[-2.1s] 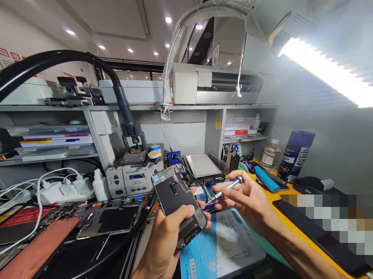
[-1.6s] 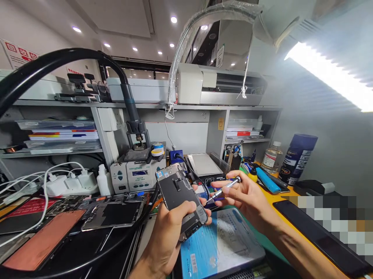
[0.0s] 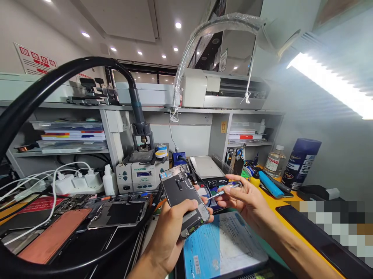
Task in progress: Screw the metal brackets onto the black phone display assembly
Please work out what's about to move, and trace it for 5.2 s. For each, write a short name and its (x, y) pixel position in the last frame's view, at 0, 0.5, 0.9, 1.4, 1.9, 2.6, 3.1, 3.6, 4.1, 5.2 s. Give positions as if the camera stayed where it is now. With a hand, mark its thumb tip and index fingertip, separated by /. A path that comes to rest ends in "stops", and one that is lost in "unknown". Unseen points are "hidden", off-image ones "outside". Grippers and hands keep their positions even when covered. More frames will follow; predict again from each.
black phone display assembly: (184, 198) (183, 202) (188, 203) (194, 207) (196, 207) (193, 209) (192, 209) (198, 208) (196, 208) (196, 192)
silver precision screwdriver: (223, 191) (232, 230) (229, 251) (238, 252) (239, 254) (239, 251) (242, 252) (241, 250) (244, 252) (232, 232)
left hand: (199, 199)/(196, 187) (187, 198)/(194, 192) (196, 203)/(202, 199) (200, 213)/(205, 224) (199, 215)/(203, 227) (200, 216)/(206, 220) (201, 213)/(203, 220) (202, 215)/(212, 227) (199, 214)/(208, 227) (203, 205)/(208, 229)
right hand: (226, 186)/(229, 176) (220, 206)/(216, 215) (209, 215)/(208, 235) (214, 214)/(224, 240) (214, 213)/(209, 229) (211, 217)/(213, 232) (209, 215)/(212, 231) (215, 214)/(213, 231) (212, 216)/(211, 228) (218, 207)/(222, 227)

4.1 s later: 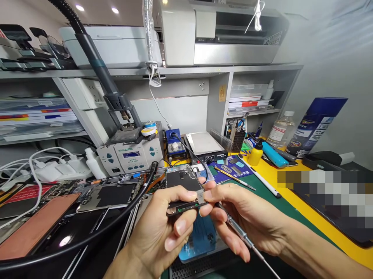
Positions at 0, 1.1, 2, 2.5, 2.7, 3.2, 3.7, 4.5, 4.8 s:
black phone display assembly: (185, 188) (183, 169) (186, 168) (185, 170) (185, 170) (180, 167) (157, 160) (162, 164) (162, 164)
silver precision screwdriver: (242, 234) (228, 214) (230, 216) (234, 216) (234, 217) (230, 213) (223, 178) (214, 178) (213, 180)
left hand: (190, 193)/(198, 209) (191, 184)/(198, 210) (192, 181)/(198, 197) (198, 180)/(195, 205) (198, 181)/(193, 207) (208, 187)/(219, 207) (184, 170)/(188, 178) (188, 172)/(191, 172) (189, 172)/(190, 170)
right hand: (204, 194)/(202, 209) (209, 186)/(215, 207) (206, 195)/(215, 207) (204, 197)/(219, 210) (205, 198)/(221, 211) (206, 198)/(214, 210) (217, 174)/(212, 145) (207, 178)/(213, 150) (206, 180)/(211, 152)

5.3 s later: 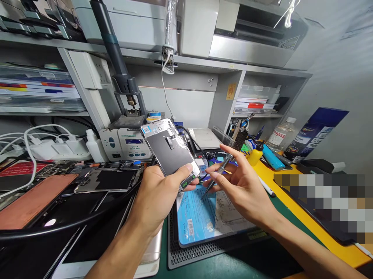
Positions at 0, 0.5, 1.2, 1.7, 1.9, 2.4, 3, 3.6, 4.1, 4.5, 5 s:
black phone display assembly: (170, 153) (176, 162) (180, 165) (180, 165) (180, 165) (177, 165) (181, 167) (180, 167) (178, 166) (179, 166) (181, 168)
silver precision screwdriver: (218, 173) (230, 163) (231, 164) (231, 164) (233, 163) (237, 160) (237, 161) (238, 162) (238, 161) (241, 162) (241, 162)
left hand: (197, 163)/(196, 162) (194, 168)/(197, 166) (197, 172)/(202, 169) (198, 172)/(201, 170) (197, 172)/(200, 168) (195, 170)/(197, 165) (197, 172)/(201, 169) (197, 170)/(198, 166) (195, 169)/(197, 165) (196, 169)/(198, 164) (197, 171)/(199, 166)
right hand: (213, 171)/(218, 146) (230, 156)/(237, 138) (230, 156)/(238, 137) (231, 157)/(239, 137) (232, 155)/(242, 135) (233, 157)/(249, 133) (232, 159)/(249, 133) (233, 158)/(251, 133) (235, 157)/(252, 132) stops

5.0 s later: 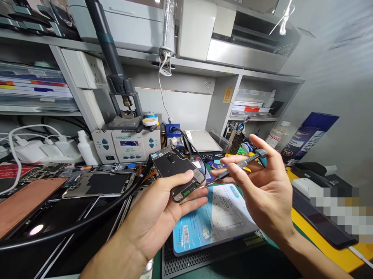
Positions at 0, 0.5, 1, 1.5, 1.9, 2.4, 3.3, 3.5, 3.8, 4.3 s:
silver precision screwdriver: (238, 167) (237, 166) (236, 167) (230, 167) stops
left hand: (193, 175)/(195, 171) (194, 174)/(195, 170) (196, 177)/(198, 175) (197, 178)/(202, 174) stops
right hand: (232, 163)/(251, 137) (232, 163)/(251, 137) (230, 163)/(246, 137) (227, 160)/(237, 140) (227, 161)/(237, 142) stops

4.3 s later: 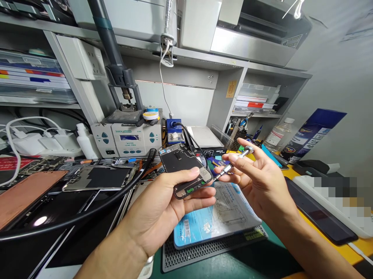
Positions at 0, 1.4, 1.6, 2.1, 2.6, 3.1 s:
silver precision screwdriver: (233, 164) (238, 164) (241, 164) (248, 164) stops
left hand: (199, 173)/(204, 171) (197, 172)/(201, 170) (197, 173)/(204, 172) (201, 174)/(208, 178) (200, 177)/(203, 173) (200, 178)/(202, 176)
right hand: (230, 155)/(239, 139) (241, 154)/(249, 134) (246, 155)/(255, 131) (250, 159)/(268, 127) (246, 157)/(265, 129) (251, 161)/(269, 128)

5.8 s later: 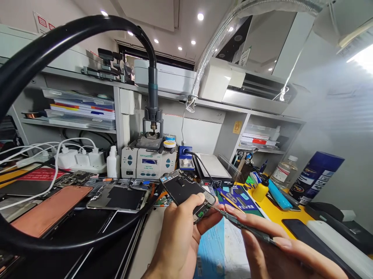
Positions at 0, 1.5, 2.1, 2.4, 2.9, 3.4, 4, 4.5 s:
black phone display assembly: (187, 194) (189, 192) (188, 189) (187, 188) (187, 188) (187, 184) stops
left hand: (205, 195)/(204, 191) (204, 194)/(207, 191) (205, 191)/(205, 189) (205, 191)/(205, 188) (205, 190)/(205, 188) (211, 190)/(208, 185) (215, 188)/(210, 185) (214, 189)/(211, 186)

